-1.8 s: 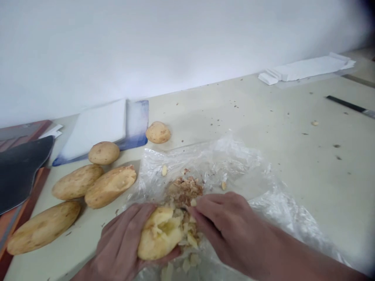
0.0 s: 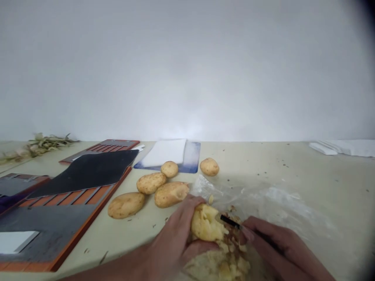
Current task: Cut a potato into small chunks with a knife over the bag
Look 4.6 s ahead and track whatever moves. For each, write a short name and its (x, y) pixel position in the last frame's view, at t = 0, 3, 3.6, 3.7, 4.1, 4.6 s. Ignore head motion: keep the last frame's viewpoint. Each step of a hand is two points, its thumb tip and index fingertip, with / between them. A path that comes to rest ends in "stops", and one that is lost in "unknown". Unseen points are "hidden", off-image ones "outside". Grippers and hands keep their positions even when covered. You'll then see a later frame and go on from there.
partly cut potato: (207, 223) hidden hidden (197, 220) (200, 222) (197, 243)
small black knife: (237, 226) (277, 169) (248, 158) (248, 155) (248, 164) (245, 242)
right hand: (245, 227)/(243, 240) (276, 165)/(270, 170) (249, 155)/(245, 155) (247, 153)/(244, 153) (247, 163)/(246, 170) (247, 244)/(241, 242)

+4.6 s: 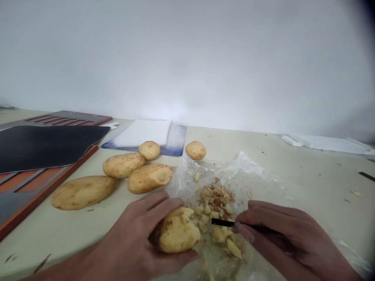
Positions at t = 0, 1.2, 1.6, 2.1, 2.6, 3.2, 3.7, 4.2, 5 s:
partly cut potato: (178, 231) (181, 245) (182, 245) (184, 244) (185, 246) (184, 251) (185, 249) (184, 244) (182, 235)
small black knife: (232, 225) (226, 217) (209, 249) (211, 244) (219, 226) (217, 234) (221, 212) (220, 219) (202, 257)
left hand: (194, 254)/(187, 207) (194, 253)/(183, 228) (194, 246)/(186, 225) (197, 251)/(185, 231) (195, 250)/(184, 236) (199, 243)/(189, 228) (194, 248)/(184, 235) unknown
right hand: (234, 228)/(228, 225) (219, 227)/(246, 259) (217, 234)/(242, 266) (216, 227)/(244, 261) (219, 229)/(252, 261) (213, 248)/(241, 271) (218, 215)/(249, 241) (220, 227)/(248, 255) (210, 250)/outside

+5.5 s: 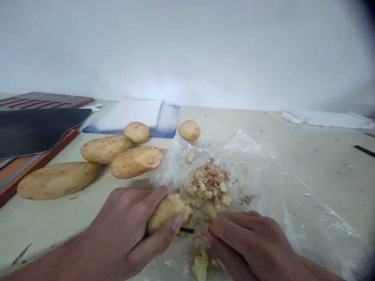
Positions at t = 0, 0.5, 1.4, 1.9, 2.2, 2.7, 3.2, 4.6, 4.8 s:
small black knife: (193, 232) (197, 224) (192, 234) (200, 223) (204, 232) (202, 224) (219, 197) (200, 237) (211, 210)
left hand: (178, 217)/(164, 219) (178, 215)/(167, 218) (178, 212)/(158, 222) (180, 218)/(160, 228) (183, 215)/(160, 233) (179, 216)/(158, 231) (177, 216)/(159, 229) (173, 214)/(161, 224) (173, 216)/(159, 226)
right hand: (212, 238)/(215, 260) (214, 225)/(215, 249) (212, 235)/(211, 252) (216, 217)/(217, 239) (214, 223)/(233, 253) (215, 218)/(222, 248) (217, 208)/(231, 241) (216, 223)/(234, 251) (217, 212)/(227, 236)

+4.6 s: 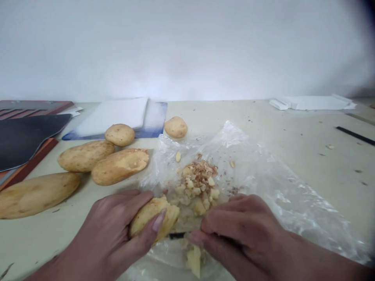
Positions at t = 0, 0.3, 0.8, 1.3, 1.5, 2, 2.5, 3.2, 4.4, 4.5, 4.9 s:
partly cut potato: (155, 217) (154, 215) (153, 219) (155, 214) (155, 215) (154, 219) (154, 225) (156, 227) (154, 221) (153, 221) (151, 227)
small black knife: (185, 235) (197, 206) (202, 188) (195, 205) (184, 233) (193, 211) (199, 209) (188, 228) (185, 229) (184, 228) (187, 237)
left hand: (160, 215)/(150, 226) (160, 217)/(148, 228) (161, 216)/(146, 231) (162, 215)/(146, 225) (161, 216)/(147, 230) (160, 221)/(145, 235) (162, 224)/(145, 236) (165, 227)/(149, 239) (157, 221)/(150, 230) (157, 219)/(151, 227) (165, 261)/(157, 193)
right hand: (200, 219)/(219, 243) (202, 207)/(213, 229) (177, 239)/(199, 246) (203, 204)/(218, 227) (194, 226)/(229, 240) (199, 207)/(225, 225) (198, 206)/(226, 228) (198, 213)/(232, 232) (198, 234)/(225, 250) (198, 231)/(223, 248) (195, 243)/(223, 256)

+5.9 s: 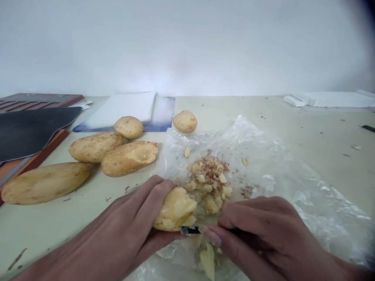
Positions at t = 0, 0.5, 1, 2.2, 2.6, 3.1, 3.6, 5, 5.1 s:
partly cut potato: (174, 208) (176, 214) (176, 218) (177, 217) (175, 220) (176, 216) (175, 217) stops
small black knife: (199, 230) (211, 210) (217, 203) (217, 209) (218, 203) (218, 204) (204, 216) (215, 195) (204, 217)
left hand: (178, 230)/(175, 191) (184, 235)/(175, 203) (184, 235)/(174, 205) (184, 236)/(172, 209) (183, 239)/(168, 216) (183, 239)/(167, 210) (183, 239)/(165, 214) (181, 238)/(165, 215) (181, 235)/(166, 213)
right hand: (200, 221)/(229, 233) (213, 202)/(243, 230) (216, 199)/(253, 222) (216, 207)/(260, 224) (215, 207)/(257, 222) (215, 203)/(260, 220) (210, 215)/(256, 228) (213, 199)/(256, 216) (208, 220)/(252, 231)

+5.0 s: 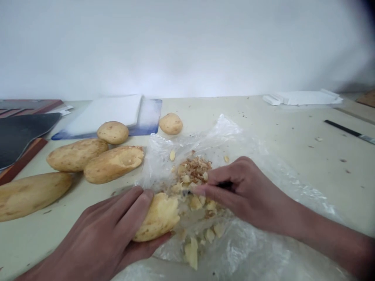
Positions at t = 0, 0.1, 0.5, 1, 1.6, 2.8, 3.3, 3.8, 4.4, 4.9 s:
partly cut potato: (158, 217) (159, 216) (159, 215) (158, 217) (157, 217) (161, 217) (155, 210) (157, 222) (161, 245) (155, 212)
small black knife: (197, 190) (186, 211) (185, 209) (199, 184) (184, 209) (209, 178) (218, 157) (225, 141) (228, 144) (221, 145)
left hand: (166, 233)/(151, 214) (166, 230)/(153, 212) (166, 231)/(153, 212) (165, 231)/(152, 213) (164, 234)/(151, 215) (174, 244)/(154, 214) (174, 240)/(160, 196) unknown
right hand: (194, 194)/(232, 206) (189, 214)/(227, 219) (190, 205)/(228, 213) (193, 194)/(229, 208) (188, 204)/(225, 216) (205, 185)/(232, 202) unknown

